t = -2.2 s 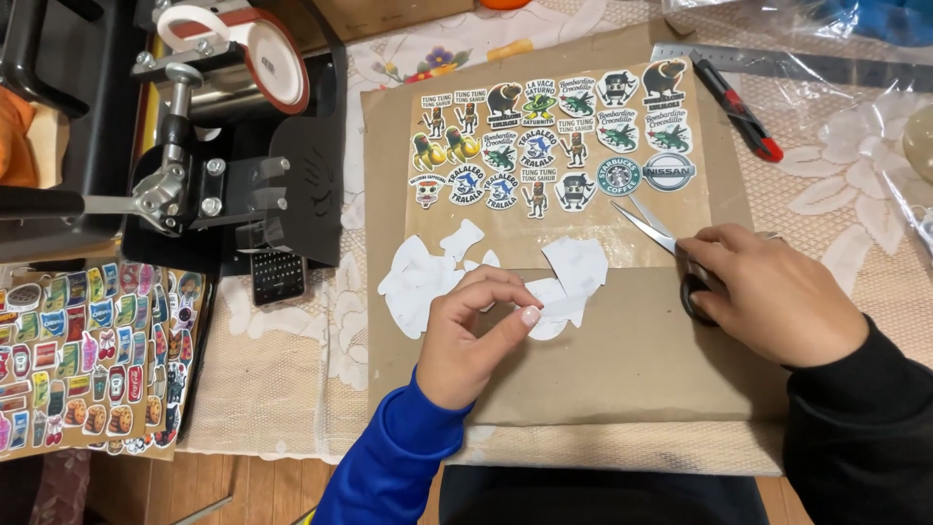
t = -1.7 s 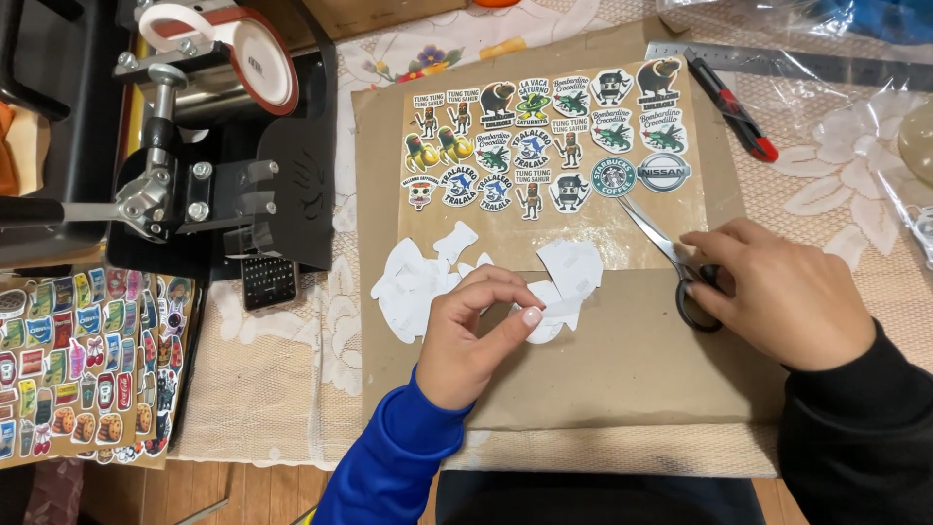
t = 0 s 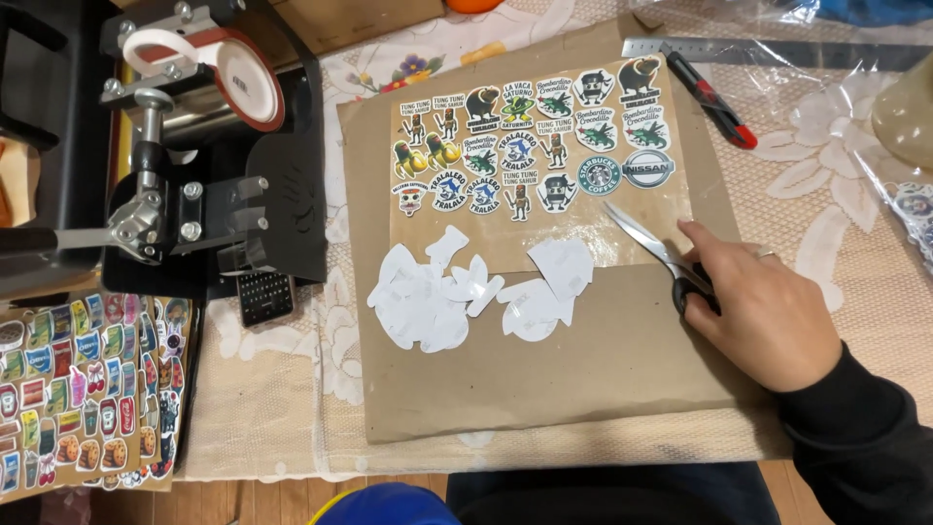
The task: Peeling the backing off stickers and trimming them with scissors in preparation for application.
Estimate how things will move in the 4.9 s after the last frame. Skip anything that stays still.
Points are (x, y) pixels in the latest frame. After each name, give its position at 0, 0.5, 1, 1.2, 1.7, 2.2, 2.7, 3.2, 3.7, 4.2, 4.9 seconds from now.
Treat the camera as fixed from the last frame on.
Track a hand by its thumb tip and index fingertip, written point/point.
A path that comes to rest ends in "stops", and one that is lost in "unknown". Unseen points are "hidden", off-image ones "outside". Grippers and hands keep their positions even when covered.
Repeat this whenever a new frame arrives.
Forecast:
black-handled scissors: (672, 261) (612, 287) (562, 289) (549, 304) (542, 332) (527, 345) (512, 357) (516, 377) (589, 332) (614, 386) (608, 394)
right hand: (697, 298)/(687, 225) (617, 349)/(678, 245) (578, 339)/(614, 262) (582, 341)/(576, 299) (577, 364)/(559, 324) (561, 377)/(541, 337) (553, 386)/(529, 350) (550, 392)/(538, 325) (619, 390)/(576, 321) (602, 465)/(598, 387) (585, 456)/(602, 416)

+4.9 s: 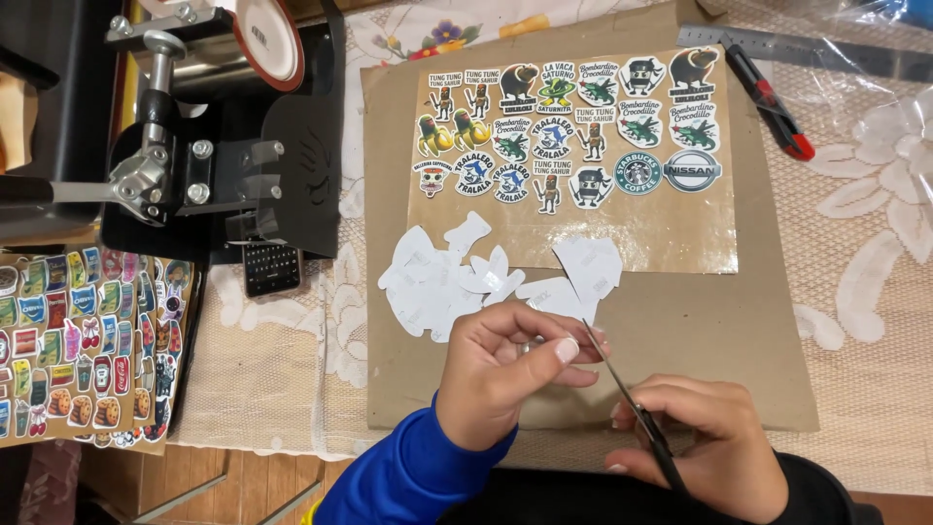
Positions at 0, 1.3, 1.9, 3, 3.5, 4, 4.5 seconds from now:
black-handled scissors: (634, 405) (631, 379) (733, 288) (734, 281) stops
wide angular white sticker: (579, 265) (579, 265) (579, 265) (584, 265) (586, 264) (587, 271) (596, 277)
left hand: (573, 346)/(569, 349) (548, 330)/(511, 249) (558, 352)/(518, 276) (596, 300)/(558, 200) (587, 286)/(549, 203) (570, 281)/(532, 200) (579, 294)/(550, 211)
right hand: (602, 466)/(623, 426) (693, 384)/(653, 367) (757, 344)/(754, 308) (615, 298)/(611, 225) (605, 284)/(628, 221) (630, 273)/(638, 252) (602, 302)/(613, 311)

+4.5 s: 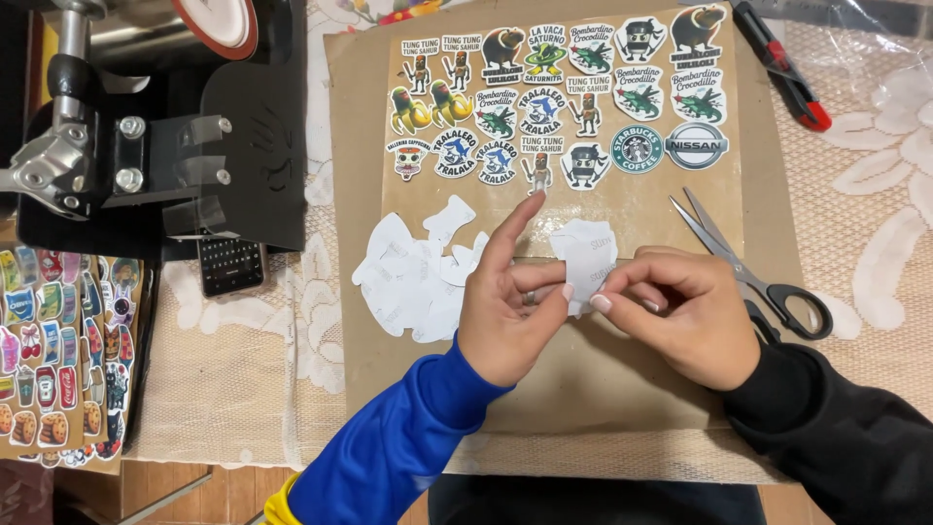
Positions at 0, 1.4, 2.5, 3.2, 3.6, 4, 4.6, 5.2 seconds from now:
black-handled scissors: (741, 273) (738, 268) (693, 295) (711, 291) (633, 358) (635, 374) (631, 354) (614, 325)
left hand: (571, 290)/(537, 197) (400, 296)/(408, 255) (608, 343)/(569, 242) (590, 307)/(580, 307) (561, 305)/(570, 294) (570, 300)/(578, 287) (573, 296)/(580, 284) (520, 296)/(403, 180)
right hand: (597, 298)/(609, 308) (766, 325)/(744, 257) (625, 336)/(660, 325) (637, 327)/(663, 312) (596, 441)/(609, 375) (589, 435)/(611, 382) (586, 407)/(629, 377) (601, 326)/(618, 323)

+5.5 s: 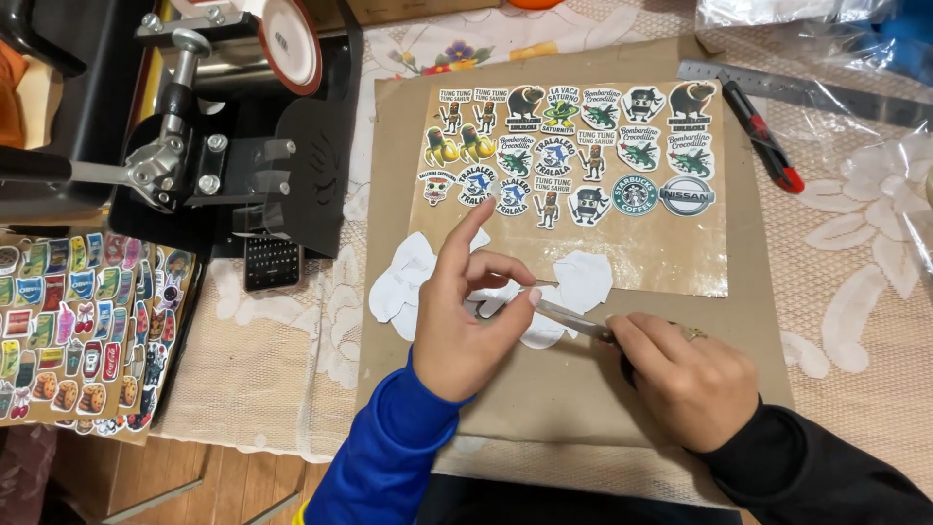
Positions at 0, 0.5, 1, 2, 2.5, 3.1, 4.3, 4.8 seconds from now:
black-handled scissors: (601, 332) (600, 332) (712, 277) stops
round white sticker: (541, 325) (541, 325) (541, 325) (541, 325) (541, 325) (531, 332) (588, 355) (590, 355)
small elongated white sticker: hidden hidden hidden hidden (532, 297) (532, 297) (576, 337) (591, 322)
left hand: (533, 291)/(489, 201) (533, 291)/(512, 213) (548, 301)/(522, 213) (564, 344)/(555, 235) (453, 277)/(443, 212) (508, 384)/(477, 304) (561, 373)/(531, 303) (563, 343)/(537, 279)
right hand: (624, 330)/(617, 324) (615, 333)/(616, 325) (740, 302)/(730, 285) (593, 323)/(597, 252) (587, 338)/(594, 267) (567, 407)/(557, 319) (585, 352)/(577, 279) (608, 329)/(608, 271)

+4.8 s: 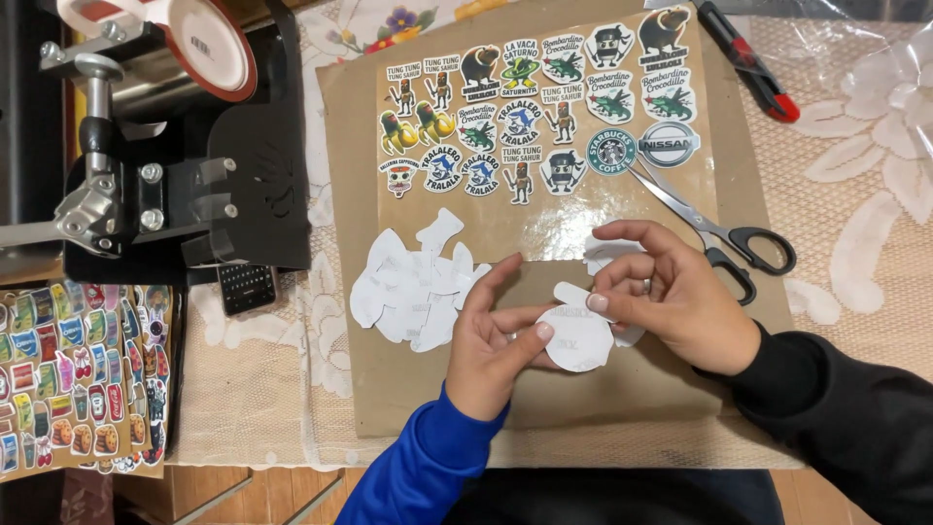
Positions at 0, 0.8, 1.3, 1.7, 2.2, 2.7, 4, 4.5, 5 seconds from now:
black-handled scissors: (701, 225) (701, 225) (701, 225) (701, 225) (701, 225) (701, 225) (709, 226) (726, 252) (706, 325)
round white sticker: (576, 338) (568, 339) (499, 372) (473, 369) (486, 364) (495, 370) hidden (403, 310) (403, 310)
small elongated white sticker: (577, 298) (592, 290) (451, 259) (468, 290) stops
small piece of clear tape: hidden hidden hidden hidden hidden hidden hidden (530, 340) (565, 365)
left hand: (548, 327)/(518, 258) (550, 337)/(514, 273) (480, 381)/(451, 315) (456, 374)/(421, 309) (470, 379)/(425, 309) (488, 396)/(435, 334) (442, 341)/(448, 332) (498, 374)/(518, 348) (529, 410)/(552, 377)
right hand: (596, 303)/(591, 240) (629, 271)/(635, 203) (460, 261)/(468, 203) (465, 234)/(470, 229) (520, 381)/(524, 381) (512, 371)/(520, 370) (753, 282)/(728, 238) (762, 292)/(756, 212) (658, 388)/(665, 347)

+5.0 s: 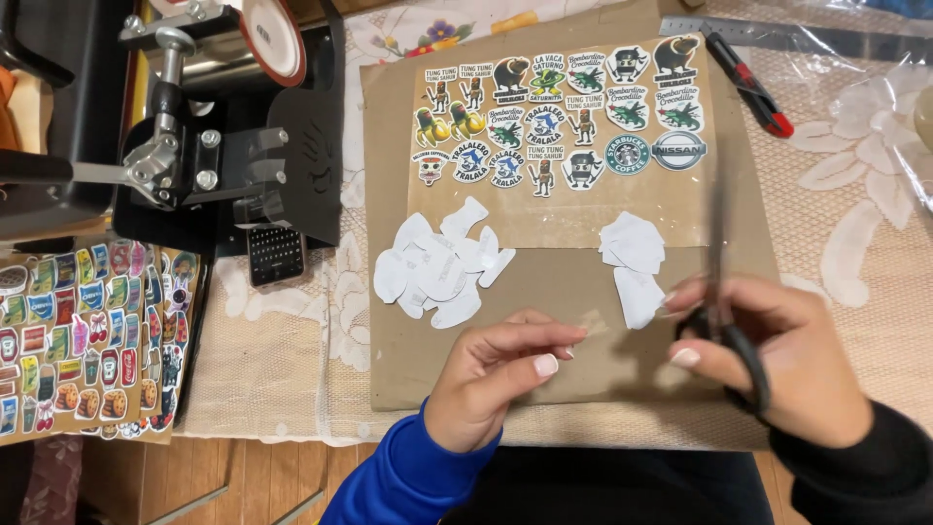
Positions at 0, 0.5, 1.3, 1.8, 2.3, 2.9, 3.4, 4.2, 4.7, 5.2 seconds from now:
black-handled scissors: (716, 299) (657, 287) (679, 283) (605, 386) (606, 382) (624, 358) (630, 346) (790, 245) (794, 231) (794, 231)
small piece of clear tape: (590, 324) (579, 322) (574, 304) (591, 315) (584, 318) (542, 299) (559, 300) (588, 302) (634, 330) hidden
left hand: (555, 364)/(578, 335) (552, 347)/(567, 320) (558, 316)/(552, 317) (574, 327)/(578, 327) (575, 329)/(575, 326) (535, 313)/(531, 310) (543, 298)/(499, 209) (575, 324)/(534, 237) (612, 349)/(598, 281) (646, 362)/(638, 295)
right hand: (671, 356)/(677, 322) (603, 336)/(635, 326) (607, 329)/(633, 316) (564, 442)/(589, 404) (561, 425)/(585, 404) (597, 364)/(615, 361) (661, 337)/(653, 327) (781, 294)/(815, 239) (642, 344)/(637, 339) (689, 324)/(693, 268)

